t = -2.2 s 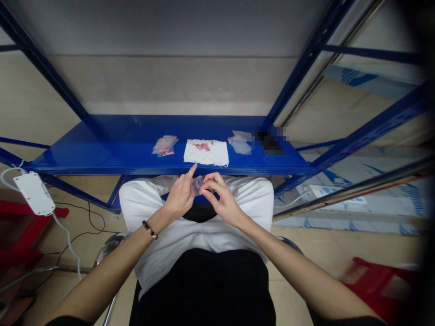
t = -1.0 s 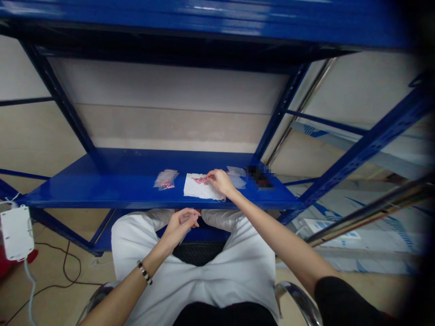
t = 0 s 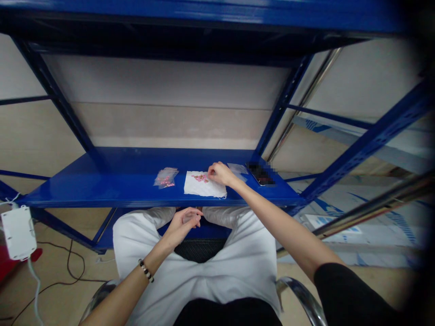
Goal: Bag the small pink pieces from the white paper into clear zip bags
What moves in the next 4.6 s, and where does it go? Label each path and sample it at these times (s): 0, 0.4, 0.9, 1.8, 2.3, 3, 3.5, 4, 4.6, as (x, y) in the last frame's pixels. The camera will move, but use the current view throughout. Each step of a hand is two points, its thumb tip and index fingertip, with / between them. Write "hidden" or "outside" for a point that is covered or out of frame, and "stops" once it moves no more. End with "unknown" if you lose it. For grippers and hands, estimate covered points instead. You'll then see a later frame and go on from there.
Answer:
clear zip bag: (190, 218) (190, 220) (188, 228) (186, 219) stops
small pink piece: hidden (213, 177) (192, 211) hidden hidden hidden hidden hidden hidden
small pink piece: hidden hidden hidden hidden hidden hidden (207, 173) (185, 207) hidden
left hand: (201, 215)/(204, 215) (203, 218)/(204, 216) (203, 220)/(201, 221) (201, 218)/(194, 221) (203, 218)/(198, 221) stops
right hand: (211, 175)/(209, 176) (214, 176)/(212, 178) (193, 214)/(192, 213) (210, 174)/(207, 174) (207, 175)/(207, 176) (206, 176)/(206, 176) (210, 172)/(208, 172) (189, 207)/(186, 210) (206, 181)/(201, 181)

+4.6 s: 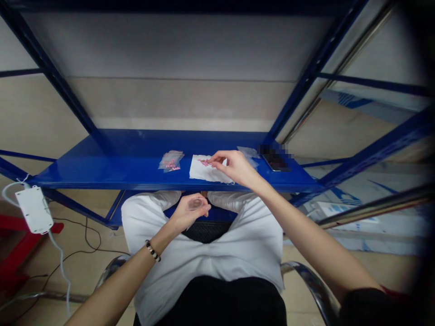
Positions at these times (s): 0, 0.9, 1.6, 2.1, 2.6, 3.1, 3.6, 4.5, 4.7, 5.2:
clear zip bag: (195, 206) (198, 206) (195, 207) (194, 215) (194, 212) (196, 215) (195, 216) (192, 213) (194, 212) (195, 211)
small pink piece: hidden (213, 161) (204, 165) (196, 195) hidden hidden hidden hidden hidden hidden
left hand: (213, 206)/(207, 208) (216, 208)/(210, 209) (213, 205)/(208, 207) (210, 204)/(207, 206) (202, 196)/(203, 200) (210, 202)/(210, 207) (209, 202)/(209, 204) (206, 201)/(206, 204) (206, 199)/(205, 204) (201, 193)/(207, 200)
right hand: (215, 164)/(209, 164) (216, 160)/(214, 161) (208, 166)/(204, 167) (198, 196)/(198, 205) (219, 156)/(213, 156) (215, 158)/(212, 157) (216, 157)/(215, 158) (197, 187)/(197, 193) (208, 160)/(206, 164) (216, 158)/(214, 159)

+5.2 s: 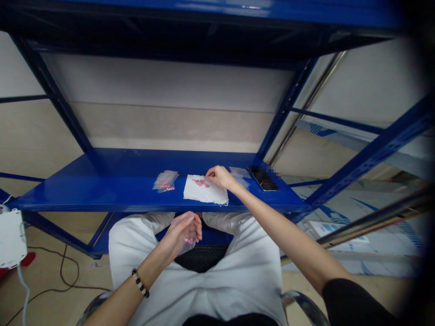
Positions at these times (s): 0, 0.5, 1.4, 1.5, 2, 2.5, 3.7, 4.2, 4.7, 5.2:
clear zip bag: (188, 235) (187, 234) (187, 239) (186, 239) (187, 242) (187, 238) (184, 238) (181, 234) (192, 230) (204, 238)
small pink piece: hidden (205, 179) (189, 219) (188, 220) hidden hidden hidden hidden hidden hidden
small pinkish-gold piece: hidden hidden (208, 183) (208, 183) hidden hidden (210, 179) (210, 176) (191, 227) hidden
left hand: (194, 215)/(200, 223) (195, 216)/(200, 223) (200, 228)/(200, 231) (200, 228)/(200, 231) (201, 222)/(201, 226) (195, 218)/(199, 225) (201, 221)/(199, 224) (198, 219)/(196, 221) (205, 233)/(200, 234) (216, 251)/(214, 238)
right hand: (209, 178)/(206, 179) (206, 180)/(206, 181) (191, 220)/(190, 224) (190, 219)/(190, 224) (211, 176)/(208, 177) (217, 179)/(213, 178) (213, 178)/(211, 179) (210, 175)/(209, 175) (194, 227)/(194, 227) (211, 229)/(209, 234)

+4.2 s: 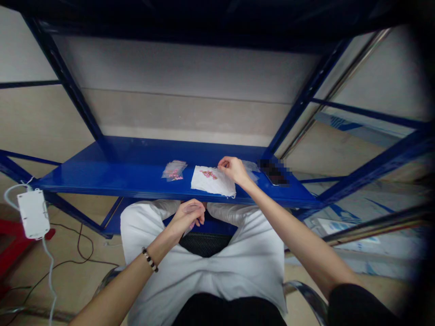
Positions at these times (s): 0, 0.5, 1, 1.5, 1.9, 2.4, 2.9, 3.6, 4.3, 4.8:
clear zip bag: (190, 221) (201, 218) (212, 226) (213, 218) (212, 223) (216, 218) (209, 227) (210, 230) (208, 224) (208, 234)
small pinkish-gold piece: (219, 168) (201, 214) hidden hidden hidden hidden hidden hidden hidden hidden
left hand: (207, 208)/(204, 210) (214, 221)/(208, 222) (224, 239)/(222, 227) (223, 240)/(218, 227) (225, 241)/(223, 228) (221, 238)/(223, 224) (209, 209)/(206, 220) (213, 217)/(212, 225) (207, 212)/(205, 222) (214, 218)/(211, 228)
right hand: (219, 167)/(218, 166) (203, 215)/(203, 215) (219, 218)/(217, 222) (225, 211)/(224, 211) (221, 215)/(219, 213) (226, 207)/(225, 209) (218, 215)/(217, 218) (218, 217)/(220, 228) (219, 214)/(220, 229) (215, 220)/(218, 237)

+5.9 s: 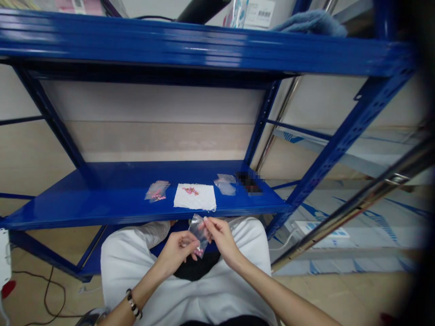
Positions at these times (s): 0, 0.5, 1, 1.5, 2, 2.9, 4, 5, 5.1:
clear zip bag: (198, 235) (155, 185) (163, 194) stops
clear zip bag: (226, 180) (226, 180) (226, 180) (226, 180) (224, 181) (224, 185) (213, 178) (199, 232) (197, 232)
left hand: (199, 241)/(197, 245) (154, 185)/(149, 178) (153, 182)/(154, 175) (191, 273)/(191, 279) (194, 270)/(191, 276) (193, 268)/(189, 275) (195, 252)/(200, 249) (188, 240)/(186, 244) (189, 241)/(186, 245)
right hand: (205, 217)/(199, 227) (196, 227)/(191, 217) (193, 242)/(188, 227) (223, 199)/(221, 188) (231, 181)/(225, 175) (222, 181)/(221, 181) (218, 175)/(213, 175) (208, 227)/(208, 224) (200, 232)/(201, 228)

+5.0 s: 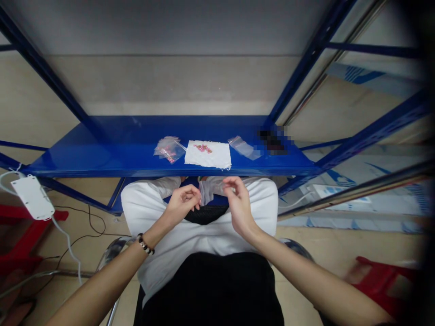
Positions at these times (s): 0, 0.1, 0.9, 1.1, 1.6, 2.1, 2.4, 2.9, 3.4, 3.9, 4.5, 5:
clear zip bag: (213, 188) (212, 188) (208, 191) (212, 195) (208, 205) (206, 207) (205, 208) (204, 206) (203, 199) (199, 205) (200, 211) (187, 193)
left hand: (203, 195)/(200, 198) (204, 196)/(201, 199) (203, 207)/(203, 213) (210, 211)/(210, 206) (202, 203)/(206, 191) (202, 208)/(210, 193) (199, 209)/(207, 199) (194, 205)/(203, 199) (201, 201)/(206, 195) (199, 209)/(202, 207) (201, 212)/(203, 209) (203, 192)/(199, 194)
right hand: (225, 185)/(225, 181) (217, 189)/(218, 185) (211, 200)/(208, 178) (212, 197)/(208, 178) (201, 205)/(202, 183) (201, 200)/(203, 185) (203, 201)/(199, 187) (208, 200)/(199, 185) (211, 193)/(205, 186) (208, 211)/(194, 216) (205, 219)/(197, 222) (222, 179)/(210, 173)

